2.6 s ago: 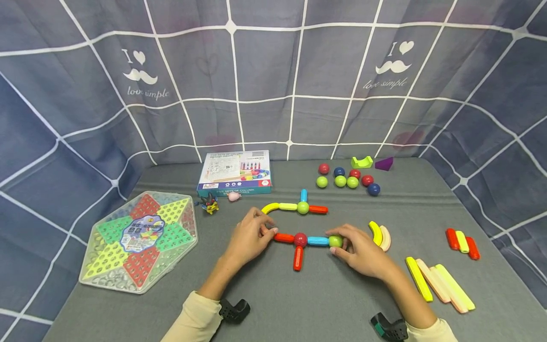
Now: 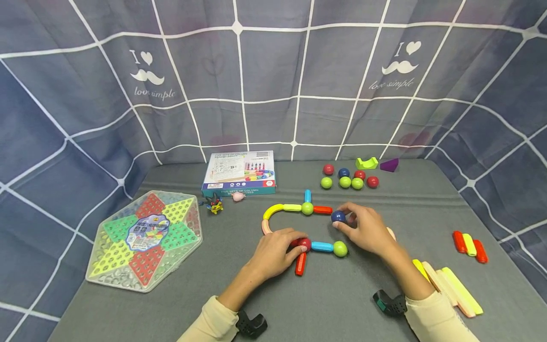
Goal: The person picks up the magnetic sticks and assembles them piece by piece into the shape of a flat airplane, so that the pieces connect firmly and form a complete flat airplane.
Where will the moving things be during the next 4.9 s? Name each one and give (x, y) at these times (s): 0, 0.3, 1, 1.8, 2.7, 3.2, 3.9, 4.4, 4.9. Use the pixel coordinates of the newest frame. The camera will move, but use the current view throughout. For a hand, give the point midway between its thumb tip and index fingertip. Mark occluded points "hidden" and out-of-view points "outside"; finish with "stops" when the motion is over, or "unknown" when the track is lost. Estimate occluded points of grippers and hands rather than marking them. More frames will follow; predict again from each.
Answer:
dark blue magnetic ball: (338, 218) (311, 262) (301, 285) stops
green magnetic ball: (357, 183) (357, 183) (357, 183) (357, 183) (359, 186) (346, 208) (340, 212) stops
left hand: (306, 246) (305, 245) (305, 245) (303, 235) (316, 211) (316, 211) (315, 202) (314, 212) (314, 213)
right hand: (333, 221) (307, 267) (298, 292) (354, 212) (359, 187) (342, 208) (337, 212) (335, 199) (321, 186)

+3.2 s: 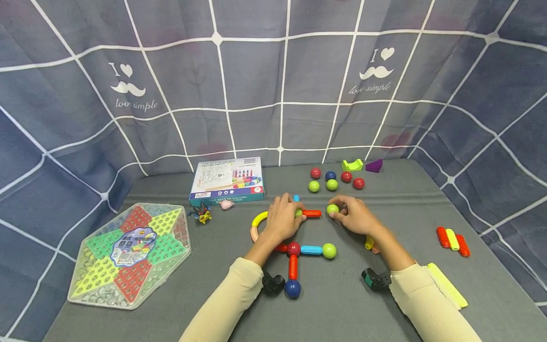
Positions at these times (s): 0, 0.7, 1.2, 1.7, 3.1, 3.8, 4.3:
green magnetic ball: (314, 186) (314, 186) (314, 186) (311, 187) (295, 190) stops
left hand: (304, 214) (303, 205) (302, 215) (302, 216) (302, 215) (298, 243) (299, 248)
right hand: (329, 210) (324, 214) (322, 201) (308, 189) (295, 188) (323, 258) (323, 247)

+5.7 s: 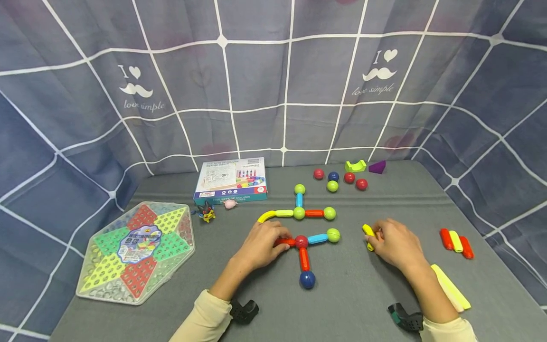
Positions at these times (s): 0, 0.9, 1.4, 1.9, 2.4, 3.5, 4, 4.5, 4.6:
curved yellow magnetic stick: (369, 235) (352, 261) (335, 289) (326, 292) (327, 297) stops
long yellow magnetic stick: (409, 274) (409, 274) (409, 274) (409, 274) (409, 274) (352, 266) (343, 263) stops
left hand: (290, 245) (305, 245) (309, 285) (310, 283) (314, 288) (321, 261) (323, 241) stops
right hand: (371, 238) (351, 268) (337, 297) (327, 301) (374, 259) (347, 258) (338, 256) stops

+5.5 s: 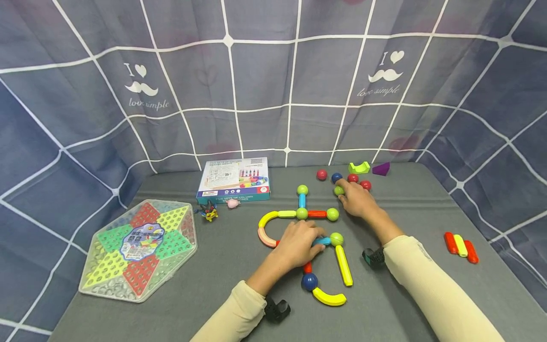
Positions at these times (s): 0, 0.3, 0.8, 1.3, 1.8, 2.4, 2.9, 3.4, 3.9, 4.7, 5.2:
green magnetic ball: (338, 191) (346, 201) (353, 248) (350, 291) (350, 297) (345, 305) stops
curved yellow magnetic stick: (329, 298) (329, 298) (332, 300) (331, 298) (328, 301) (325, 306) (326, 304) (326, 304) (319, 306) stops
left hand: (325, 244) (337, 273) (328, 310) (328, 309) (326, 313) (324, 317) (325, 316) (328, 310) (291, 239) (293, 236) (298, 229)
right hand: (338, 191) (344, 201) (352, 250) (351, 295) (349, 302) (346, 296) (342, 274) (342, 280) (344, 271) (338, 223) (425, 277)

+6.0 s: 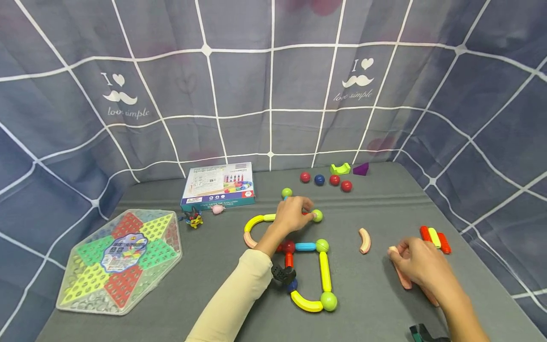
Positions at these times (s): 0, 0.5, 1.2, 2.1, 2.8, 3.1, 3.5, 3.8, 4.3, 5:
long peach magnetic stick: (400, 269) (333, 200) (314, 198) (314, 202) (314, 200) stops
red magnetic ball: (346, 186) (346, 186) (346, 186) (346, 186) (344, 185) (345, 187) (335, 187) (325, 186) (318, 181) (314, 183)
left hand: (314, 212) (314, 215) (314, 216) (289, 191) (287, 192) (286, 194) (296, 191) (319, 211) (322, 219) (322, 219)
right hand: (393, 256) (331, 187) (311, 186) (311, 194) (346, 180) (346, 187) (336, 188) (324, 188) (319, 182) (313, 185)

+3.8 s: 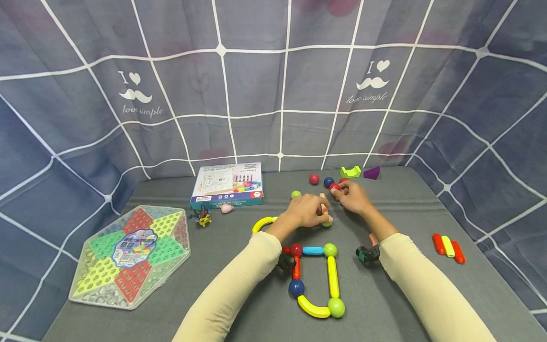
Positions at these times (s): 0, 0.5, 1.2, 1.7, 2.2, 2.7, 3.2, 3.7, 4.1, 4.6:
red magnetic ball: (335, 189) (329, 184) (324, 185) (320, 188) (320, 188) (320, 188) (320, 188) (320, 188) hidden hidden
curved peach magnetic stick: (373, 239) (373, 239) (373, 239) (373, 239) (373, 239) (371, 242) (329, 199) (321, 195) (312, 181) (302, 182)
left hand: (328, 214) (332, 223) (331, 222) (332, 222) (305, 192) (295, 194) (324, 198) (315, 202) (304, 207) (295, 207)
right hand: (334, 191) (329, 184) (323, 187) (325, 192) (362, 220) (367, 237) (329, 195) (323, 190) (315, 177) (306, 179)

